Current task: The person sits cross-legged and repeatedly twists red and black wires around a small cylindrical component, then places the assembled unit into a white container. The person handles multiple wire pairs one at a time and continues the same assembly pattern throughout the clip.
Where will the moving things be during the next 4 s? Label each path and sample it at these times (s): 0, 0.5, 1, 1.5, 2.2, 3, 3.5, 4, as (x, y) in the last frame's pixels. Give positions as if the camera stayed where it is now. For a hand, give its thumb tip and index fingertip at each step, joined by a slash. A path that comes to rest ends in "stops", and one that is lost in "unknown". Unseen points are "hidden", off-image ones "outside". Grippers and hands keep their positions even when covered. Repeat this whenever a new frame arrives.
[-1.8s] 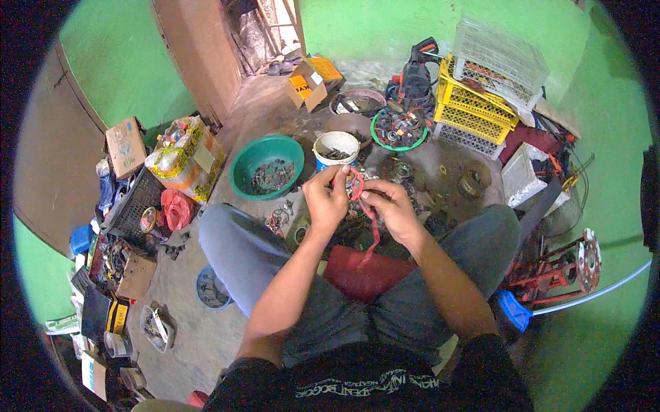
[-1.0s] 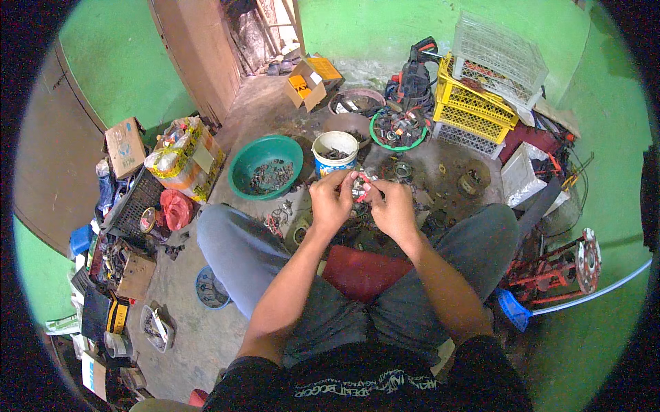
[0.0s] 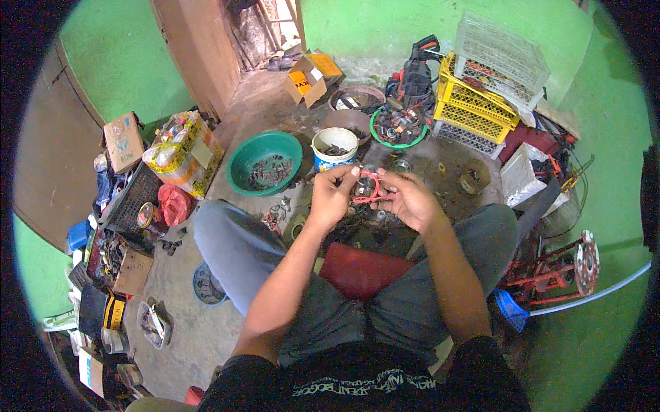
left hand: (357, 170)/(361, 177) (357, 176)/(359, 190) (360, 179)/(361, 190) (353, 171)/(358, 179) (343, 167)/(342, 169) (351, 172)/(351, 170) (351, 174)/(351, 172) (356, 176)/(357, 172)
right hand: (381, 167)/(378, 178) (386, 174)/(385, 186) (392, 175)/(393, 170) (391, 170)/(391, 163) (364, 190)/(357, 192) (366, 186)/(366, 187) (369, 188)/(360, 188) (366, 189)/(361, 176)

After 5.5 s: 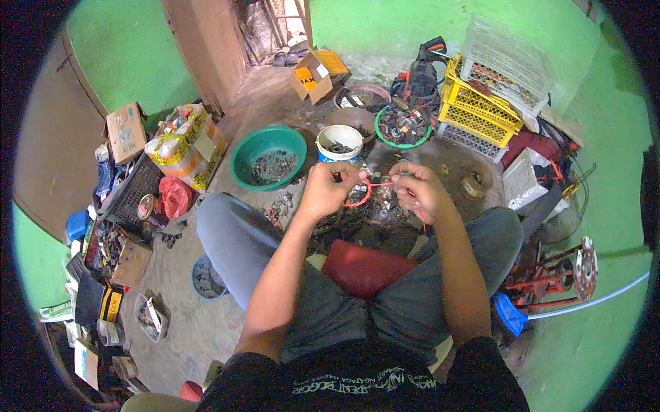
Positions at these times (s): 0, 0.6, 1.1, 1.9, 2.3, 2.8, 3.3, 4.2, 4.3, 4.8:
red wire coil: (357, 191) (363, 197) (354, 173) (365, 177) (370, 185) (376, 176) (348, 76) (268, 126) (267, 130) (276, 131)
left hand: (364, 177)/(358, 179) (362, 183)/(362, 189) (349, 153)/(356, 162) (357, 164)/(357, 163) (364, 172)/(361, 169) (372, 160)/(372, 155) (339, 65)/(342, 61) (260, 123)/(259, 119) (259, 128)/(257, 124) (269, 128)/(273, 123)
right hand: (394, 179)/(394, 178) (406, 170)/(409, 165) (363, 188)/(361, 189) (378, 178)/(380, 168) (374, 184)/(372, 179) (392, 171)/(380, 168) (358, 74)/(350, 76) (271, 122)/(270, 121) (272, 125)/(271, 123) (289, 119)/(284, 118)

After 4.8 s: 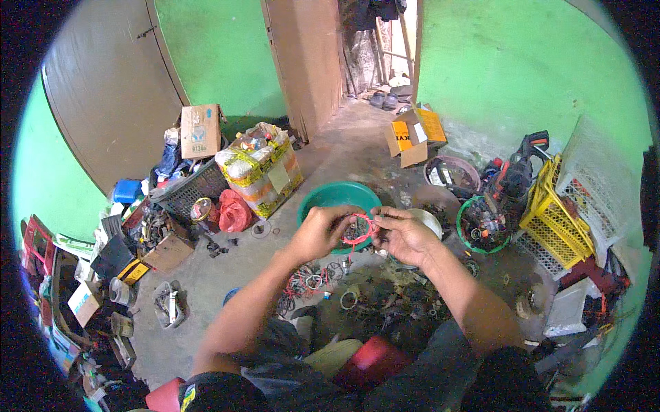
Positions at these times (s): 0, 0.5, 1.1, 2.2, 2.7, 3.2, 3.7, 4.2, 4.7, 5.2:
red wire coil: (357, 228) (350, 230) (379, 227) (373, 218) (371, 225) (373, 238) (376, 229) (376, 222) (384, 225) (379, 233)
left hand: (351, 222)/(356, 216) (340, 227)/(346, 224) (373, 215)/(375, 227) (366, 207)/(368, 201) (367, 214)/(366, 212) (373, 229)/(373, 225) (372, 217)/(374, 225) (371, 210)/(376, 213) (378, 212)/(380, 212) (382, 222)/(378, 224)
right hand: (375, 220)/(371, 214) (377, 228)/(374, 226) (400, 211)/(400, 206) (387, 212)/(377, 210) (386, 221)/(385, 215) (397, 226)/(395, 220) (397, 217)/(393, 209) (388, 214)/(386, 211) (394, 215)/(388, 215) (390, 232)/(388, 221)

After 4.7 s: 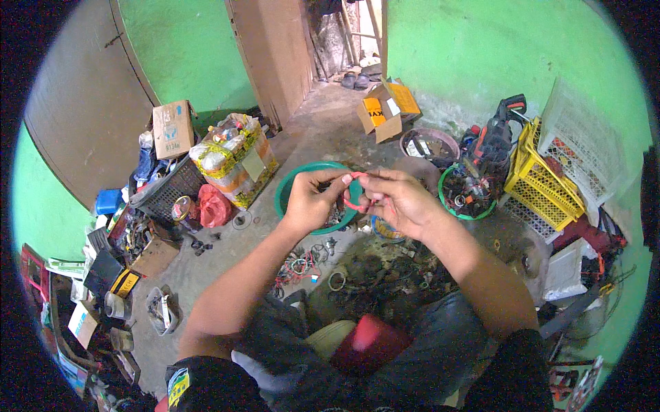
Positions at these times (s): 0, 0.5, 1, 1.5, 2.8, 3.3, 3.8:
red wire coil: (357, 192) (353, 202) (347, 202) (344, 189) (351, 195) (353, 190) (353, 187)
left hand: (348, 179)/(352, 179) (354, 190)/(351, 193) (345, 189)/(346, 196) (340, 174)/(343, 176) (348, 181)/(348, 178) (351, 179)/(354, 175) (348, 171)/(356, 175)
right hand: (365, 179)/(359, 180) (364, 198)/(360, 188) (372, 192)/(374, 185) (363, 185)/(359, 185) (364, 196)/(361, 191) (367, 189)/(363, 186) (370, 179)/(360, 175)

